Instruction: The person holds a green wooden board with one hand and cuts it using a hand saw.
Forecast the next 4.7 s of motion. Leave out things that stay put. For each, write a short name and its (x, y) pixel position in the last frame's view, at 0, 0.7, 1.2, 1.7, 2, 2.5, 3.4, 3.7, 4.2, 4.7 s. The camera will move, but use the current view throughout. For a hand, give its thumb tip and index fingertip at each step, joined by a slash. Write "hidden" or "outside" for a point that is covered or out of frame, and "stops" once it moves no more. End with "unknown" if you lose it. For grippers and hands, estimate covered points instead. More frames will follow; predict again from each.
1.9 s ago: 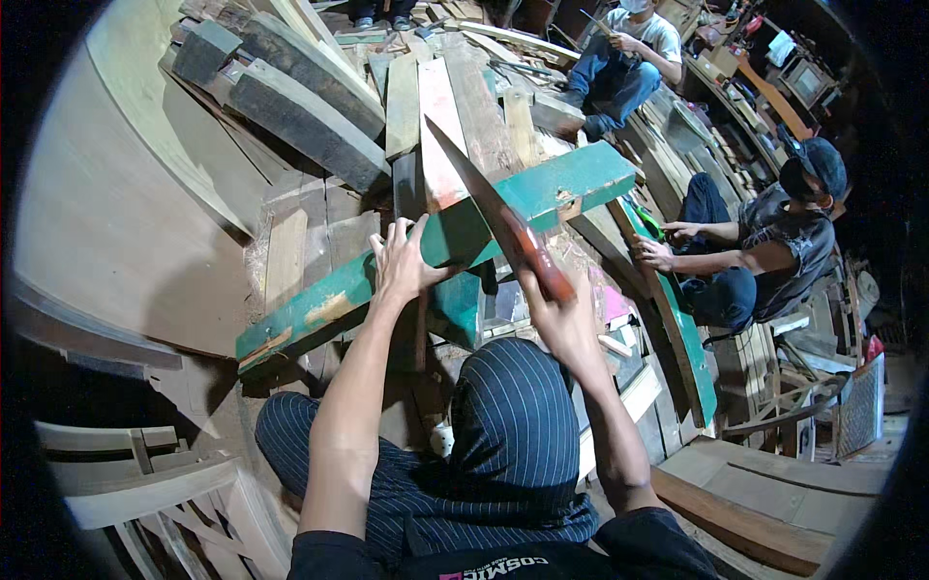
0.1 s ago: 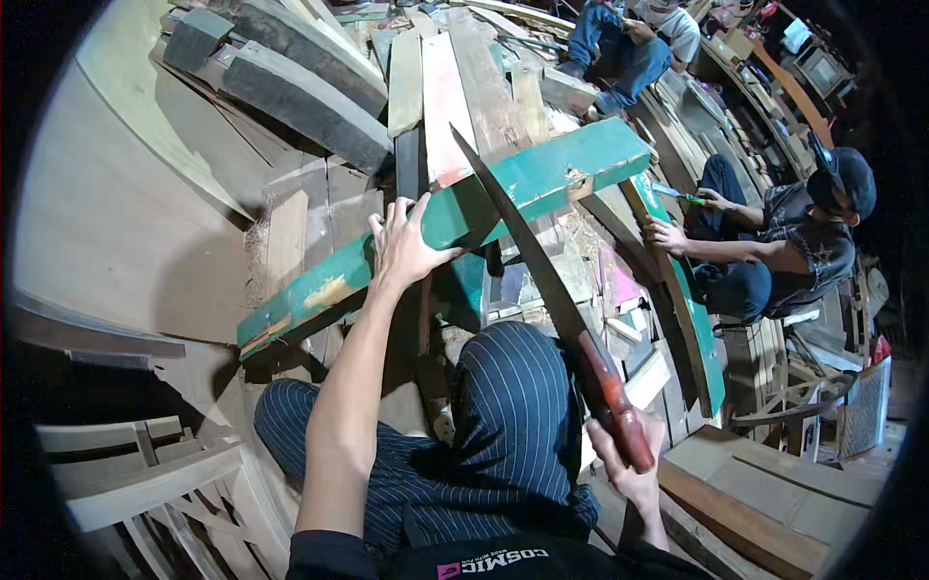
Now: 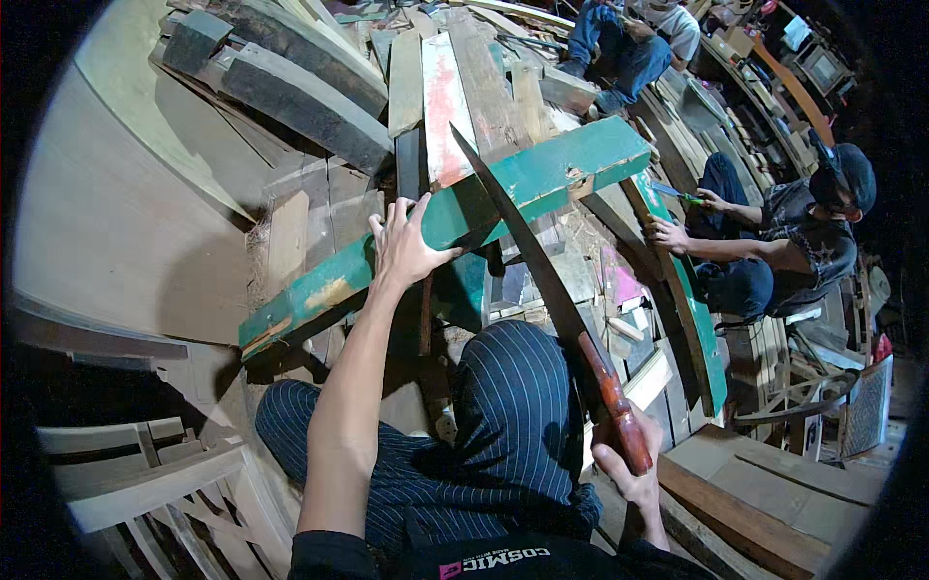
hand saw with red-brown wooden handle: (553, 293) (601, 283) (564, 295) (578, 289) (568, 285) (565, 284) (569, 281) (554, 270) (531, 251) (584, 267)
right hand: (589, 450)/(602, 421) (639, 380)/(632, 370) (594, 413)/(598, 404) (599, 402)/(599, 378) (593, 404)/(597, 387) (593, 400)/(597, 383) (594, 399)/(603, 389) (604, 382)/(613, 385) (574, 344)/(576, 349) (629, 427)/(632, 428)

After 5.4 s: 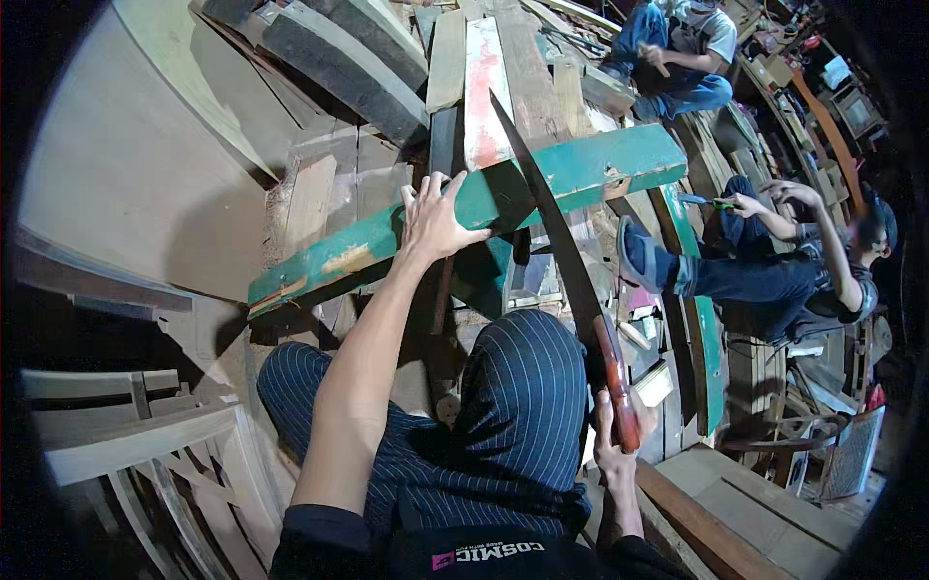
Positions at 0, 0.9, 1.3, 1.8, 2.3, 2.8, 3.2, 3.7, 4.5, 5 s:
hand saw with red-brown wooden handle: (572, 270) (568, 218) (557, 195) stops
right hand: (596, 393)/(605, 404) (592, 322)/(592, 321) (566, 283)/(564, 293) (574, 281)/(569, 294) (574, 282)/(568, 290) (573, 284)/(567, 292) (578, 283)/(572, 294) (577, 284)/(570, 291) (576, 284)/(568, 299) (577, 286)/(570, 300)

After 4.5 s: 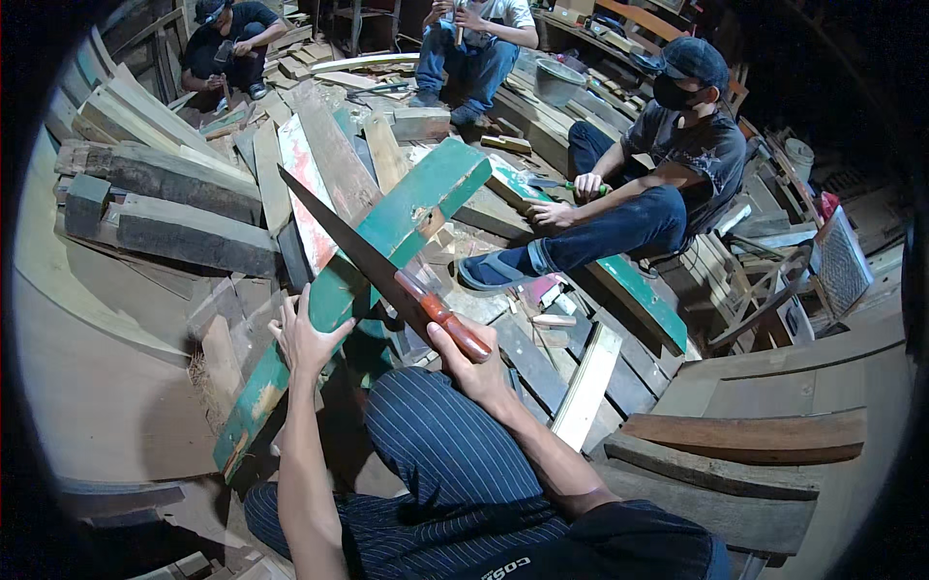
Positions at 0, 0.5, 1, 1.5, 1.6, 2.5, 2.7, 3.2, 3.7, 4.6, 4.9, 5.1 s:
left hand: (349, 324)/(306, 285) (350, 323)/(308, 285) (353, 321)/(310, 283) (294, 321)/(278, 309) (265, 324)/(264, 325) (277, 397)/(270, 366) (250, 442)/(259, 428) (211, 487)/(214, 464) (199, 487)/(206, 455) (209, 499)/(211, 467) (187, 488)/(194, 463) (203, 449)/(214, 434)

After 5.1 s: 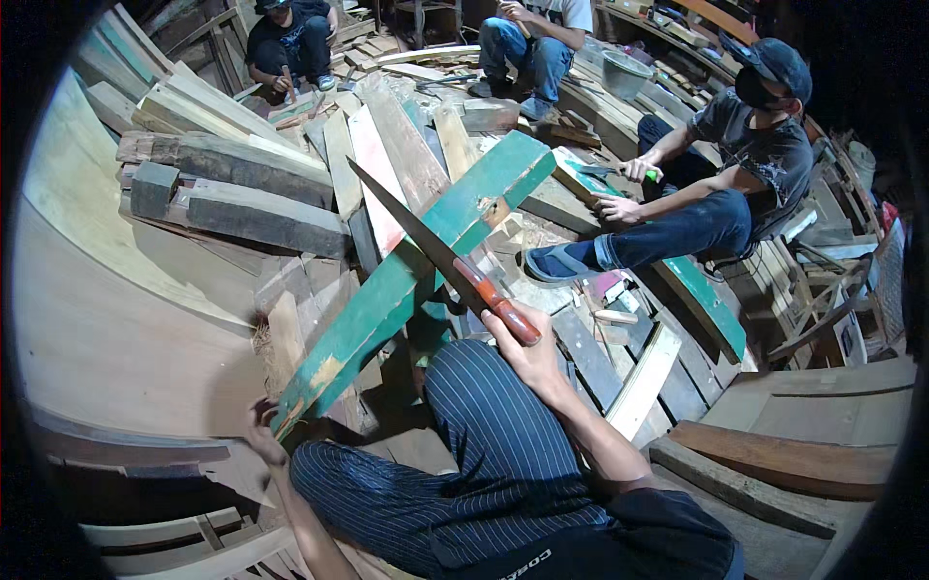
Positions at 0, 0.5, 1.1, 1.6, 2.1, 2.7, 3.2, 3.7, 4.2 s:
left hand: (257, 410)/(271, 398) (325, 349)/(325, 333) (296, 351)/(295, 330) (316, 354)/(305, 314) (327, 361)/(324, 340) stops

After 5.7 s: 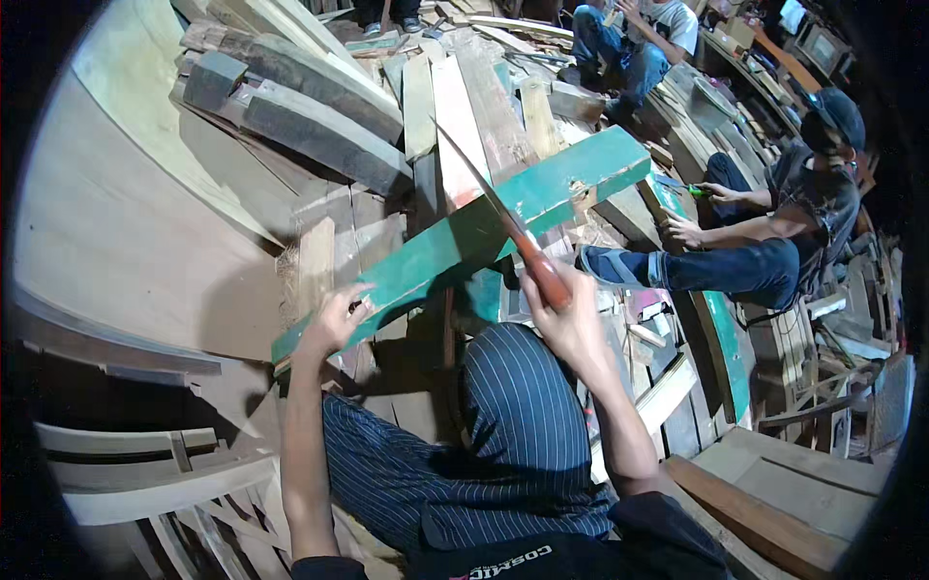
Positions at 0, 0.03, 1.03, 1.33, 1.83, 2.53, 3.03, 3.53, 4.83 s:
hand saw with red-brown wooden handle: (499, 212) (495, 199) (495, 209) (558, 315) (573, 318) (533, 269) (506, 221) (552, 300) (533, 268)
left hand: (366, 306)/(368, 288) (369, 305)/(371, 287) (363, 303)/(365, 282) (354, 307)/(356, 284) (357, 302)/(360, 284) (414, 300)/(394, 245) (430, 287)/(419, 234) (427, 284)/(415, 237) (423, 285)/(414, 241)
right hand: (531, 292)/(539, 286) (521, 270)/(529, 264) (524, 274)/(533, 273) (600, 435)/(610, 434) (620, 442)/(628, 442) (573, 377)/(576, 370) (548, 296)/(554, 290) (590, 430)/(594, 414) (572, 364)/(572, 364)

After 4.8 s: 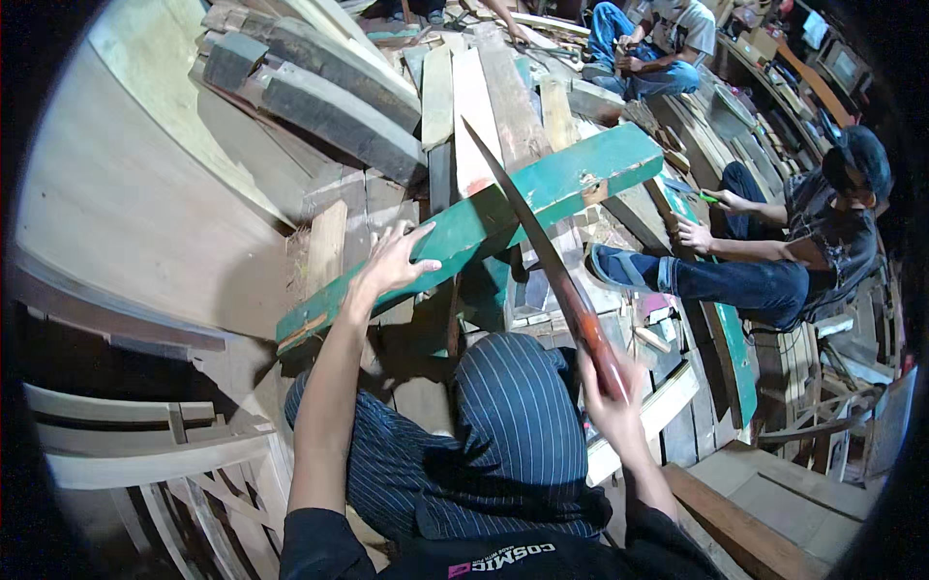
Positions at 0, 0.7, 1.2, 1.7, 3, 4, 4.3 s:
hand saw with red-brown wooden handle: (549, 257) (537, 238) (531, 193) (578, 294) (576, 290) (531, 202) (580, 292)
right hand: (580, 357)/(581, 358) (567, 342)/(572, 339) (565, 271)/(568, 284) (618, 418)/(618, 430) (619, 415)/(621, 406) (560, 272)/(567, 282) (621, 414)/(620, 409)

